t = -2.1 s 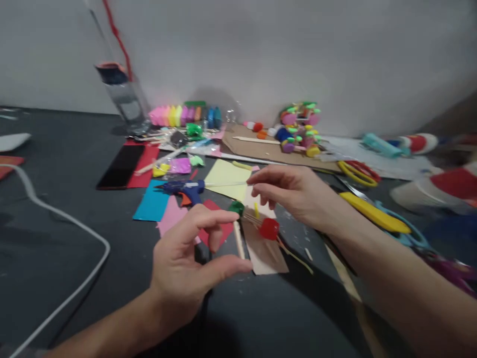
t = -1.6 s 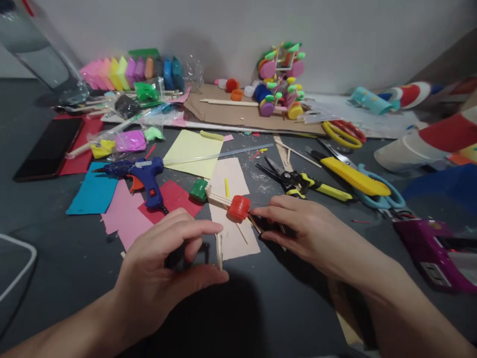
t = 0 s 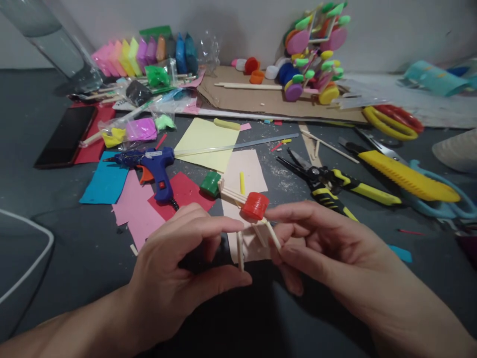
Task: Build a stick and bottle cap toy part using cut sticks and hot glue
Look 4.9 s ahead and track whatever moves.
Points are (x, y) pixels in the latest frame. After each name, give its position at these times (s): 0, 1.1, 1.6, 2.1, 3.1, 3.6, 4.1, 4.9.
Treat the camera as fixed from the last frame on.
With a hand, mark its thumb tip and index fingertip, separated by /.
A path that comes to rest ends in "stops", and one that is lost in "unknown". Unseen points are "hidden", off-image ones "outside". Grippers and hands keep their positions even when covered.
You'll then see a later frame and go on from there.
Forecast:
short wooden stick piece: (241, 251) (253, 256) (254, 259) (257, 262) (251, 264) (250, 263) (252, 265) (236, 251)
short wooden stick: (274, 237) (264, 258) (261, 261) (260, 260) (256, 263) (254, 262) (256, 264) (240, 250)
left hand: (246, 266)/(247, 230) (262, 273)/(256, 237) (265, 273)/(256, 236) (272, 280)/(259, 239) (266, 279)/(257, 249) (263, 277)/(255, 249) (262, 278)/(259, 243) (250, 266)/(236, 241)
right hand: (275, 239)/(262, 213) (259, 251)/(263, 241) (256, 261)/(273, 251) (251, 264)/(277, 253) (245, 254)/(259, 286) (243, 264)/(260, 285) (251, 245)/(256, 271) (263, 254)/(257, 261)

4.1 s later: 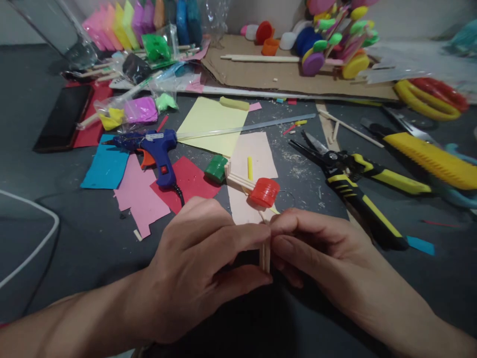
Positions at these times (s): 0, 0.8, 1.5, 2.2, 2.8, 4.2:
short wooden stick piece: (263, 255) (242, 239) (238, 239) (234, 238) (235, 239) (240, 243)
short wooden stick: (268, 254) (247, 238) (243, 238) (238, 238) (238, 239) (246, 243)
pale pink paper strip: (253, 187) (253, 187) (253, 187) (253, 187) (253, 187) (240, 196)
left hand: (274, 269)/(271, 232) (257, 255)/(243, 229) (244, 246)/(239, 233) (244, 252)/(239, 231) (246, 249)/(236, 236) (254, 263)/(234, 232)
right hand: (263, 234)/(266, 260) (273, 243)/(265, 250) (255, 240)/(276, 267) (261, 248)/(253, 249) (253, 244)/(268, 264) (268, 243)/(265, 250)

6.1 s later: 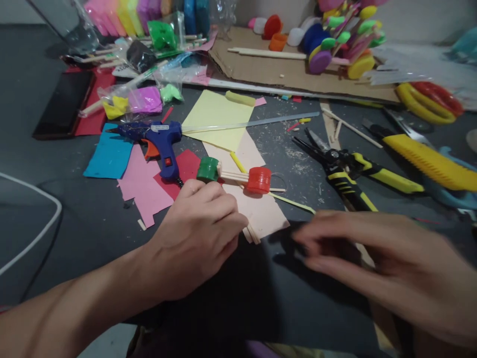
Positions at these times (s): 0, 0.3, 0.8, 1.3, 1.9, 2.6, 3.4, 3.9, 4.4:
short wooden stick piece: (249, 235) (247, 231) (246, 230) (246, 230) (248, 233) (305, 268) (306, 260) (276, 261) (276, 260)
short wooden stick: (254, 234) (253, 231) (250, 229) (250, 230) (253, 233) (305, 265) (306, 255) (277, 256) (276, 255)
left hand: (240, 223)/(239, 230) (239, 217)/(241, 219) (239, 215)/(237, 220) (238, 216)/(233, 222) (236, 220)/(234, 225) (236, 219)/(235, 224) (294, 287)/(291, 249) (283, 264)/(281, 263) (278, 264)/(278, 266)
right hand: (301, 246)/(293, 240) (264, 243)/(258, 230) (258, 237)/(246, 226) (259, 239)/(250, 230) (260, 240)/(258, 237) (320, 266)/(327, 281) (337, 260)/(343, 275) (305, 268)/(281, 266) (317, 266)/(294, 261)

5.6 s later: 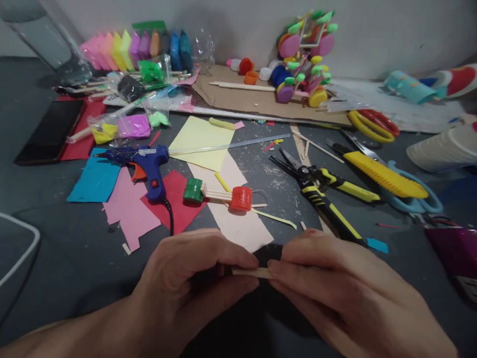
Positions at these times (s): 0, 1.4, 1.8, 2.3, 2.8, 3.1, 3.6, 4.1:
short wooden stick piece: (250, 273) (244, 265) (233, 242) (242, 250) (241, 260) (243, 280) (241, 268) (236, 257)
short wooden stick: (250, 270) (246, 264) (236, 240) (244, 248) (244, 259) (246, 278) (244, 266) (239, 257)
short wooden stick: (259, 206) (257, 207) (269, 216) (247, 242) (246, 257) (250, 280) (249, 267) (255, 260)
left hand: (254, 275)/(258, 270) (253, 255)/(249, 293) (248, 251)/(240, 251) (252, 244)/(256, 267) (248, 243)/(249, 272) (255, 262)/(246, 284) (265, 271)/(249, 282) (251, 242)/(241, 243)
right hand: (285, 275)/(267, 277) (265, 203)/(263, 209) (280, 220)/(279, 227) (257, 246)/(249, 244) (245, 272)/(237, 245) (238, 288)/(231, 260) (237, 287)/(234, 252) (247, 271)/(241, 241)

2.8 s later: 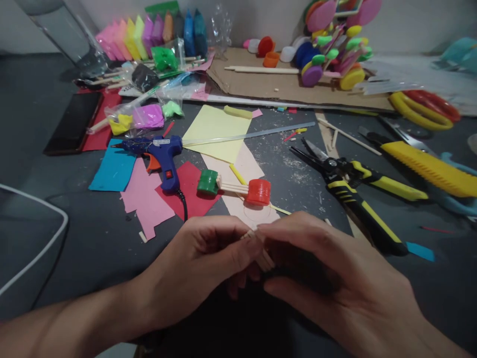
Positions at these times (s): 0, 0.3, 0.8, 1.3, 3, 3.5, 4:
blue hot glue gun: (160, 151) (160, 151) (160, 151) (160, 151) (160, 151) (160, 151) (134, 131)
short wooden stick piece: (261, 258) (262, 279) (261, 266) (255, 255) (274, 287) hidden hidden
short wooden stick: (264, 257) (266, 278) (265, 265) (259, 255) (278, 288) hidden hidden
short wooden stick: (267, 256) (271, 281) (269, 267) (279, 262) hidden hidden hidden
left hand: (269, 240)/(269, 271) (276, 261)/(265, 283) (290, 273)/(269, 281) (273, 240)/(260, 240) (287, 351)/(277, 268) unknown
right hand: (265, 271)/(258, 241) (257, 287)/(249, 257) (256, 286)/(254, 249) (267, 270)/(262, 237) (294, 277)/(274, 259) (181, 189)/(191, 181) (143, 141)/(160, 131)

